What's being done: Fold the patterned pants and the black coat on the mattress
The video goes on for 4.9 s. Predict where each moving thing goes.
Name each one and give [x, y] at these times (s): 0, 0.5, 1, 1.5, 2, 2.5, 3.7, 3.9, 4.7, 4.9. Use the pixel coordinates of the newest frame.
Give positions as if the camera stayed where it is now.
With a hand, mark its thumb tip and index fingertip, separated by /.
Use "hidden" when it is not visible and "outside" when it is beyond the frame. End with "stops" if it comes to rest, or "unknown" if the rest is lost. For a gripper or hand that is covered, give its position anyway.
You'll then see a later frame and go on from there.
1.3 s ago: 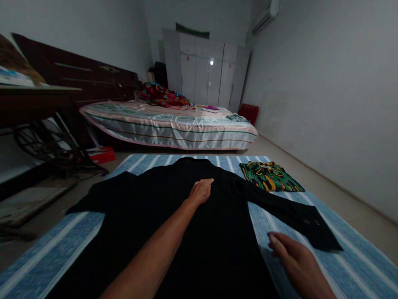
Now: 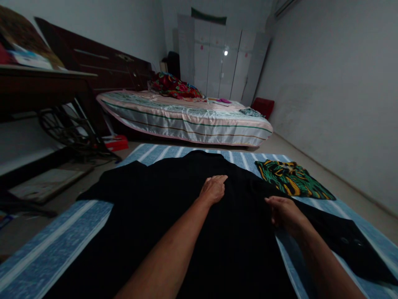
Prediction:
left hand: [224, 184]/[228, 178] [220, 184]/[227, 177] [223, 187]/[229, 185] [223, 189]/[229, 188] [223, 189]/[229, 189] [224, 189]/[228, 190] [233, 190]/[231, 183] [233, 190]/[231, 181] [237, 193]/[231, 181] [236, 191]/[230, 181]
right hand: [263, 199]/[273, 208] [270, 201]/[278, 209] [259, 180]/[264, 189] [233, 167]/[236, 170] [225, 158]/[230, 163] [219, 162]/[223, 163] [224, 166]/[227, 164] [237, 175]/[240, 174] [247, 179]/[246, 177] [252, 174]/[253, 172]

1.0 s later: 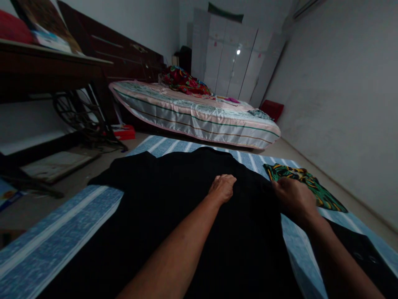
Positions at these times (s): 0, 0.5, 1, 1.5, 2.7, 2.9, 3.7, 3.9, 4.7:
left hand: [231, 185]/[237, 184] [230, 188]/[236, 187] [231, 188]/[236, 188] [232, 188]/[236, 190] [241, 189]/[239, 182] [241, 189]/[239, 181] [245, 192]/[239, 180] stops
right hand: [270, 182]/[274, 191] [241, 167]/[244, 170] [234, 157]/[238, 162] [227, 161]/[231, 161] [233, 164]/[235, 163] [245, 175]/[248, 174] [256, 180]/[255, 178] [261, 176]/[262, 174] [268, 213]/[279, 219]

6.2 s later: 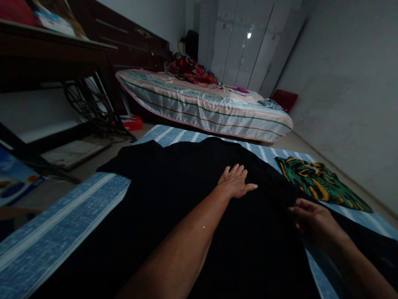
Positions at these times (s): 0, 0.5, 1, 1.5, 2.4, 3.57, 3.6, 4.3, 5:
black coat: [203, 208] [204, 209] [204, 209] [204, 208] [202, 208] [207, 213] [207, 214] [199, 224] [198, 231]
right hand: [285, 211]/[296, 212] [287, 212]/[281, 199] [259, 220]/[261, 201] [250, 190]/[246, 179] [241, 182]/[240, 174] [204, 234]/[211, 204] [204, 234]/[211, 204] [203, 236]/[213, 206] [205, 234]/[215, 205]

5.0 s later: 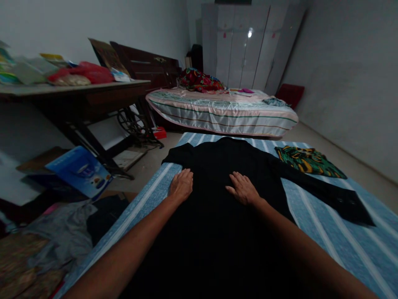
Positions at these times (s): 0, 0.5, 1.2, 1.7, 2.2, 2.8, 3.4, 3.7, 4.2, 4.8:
left hand: [191, 179]/[193, 175] [185, 178]/[186, 177] [184, 185]/[187, 180] [191, 213]/[190, 200] [191, 212]/[190, 201] [241, 210]/[234, 194] [240, 213]/[233, 194] unknown
right hand: [226, 187]/[230, 176] [225, 186]/[230, 174] [209, 237]/[216, 210] [205, 285]/[215, 245] outside/[211, 264] outside/[210, 263] [247, 180]/[255, 172] [254, 181]/[264, 174] [249, 173]/[256, 169] [263, 186]/[268, 180]

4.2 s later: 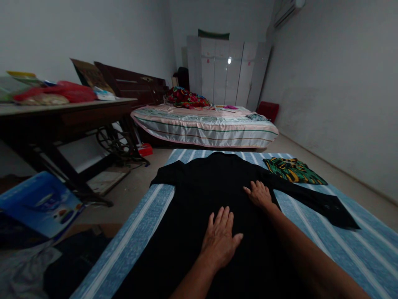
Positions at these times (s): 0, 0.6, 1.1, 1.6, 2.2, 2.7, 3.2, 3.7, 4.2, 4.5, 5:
right hand: [245, 188]/[251, 183] [260, 201]/[264, 194] [281, 261]/[283, 238] outside/[281, 268] outside/[302, 287] outside outside outside outside outside outside

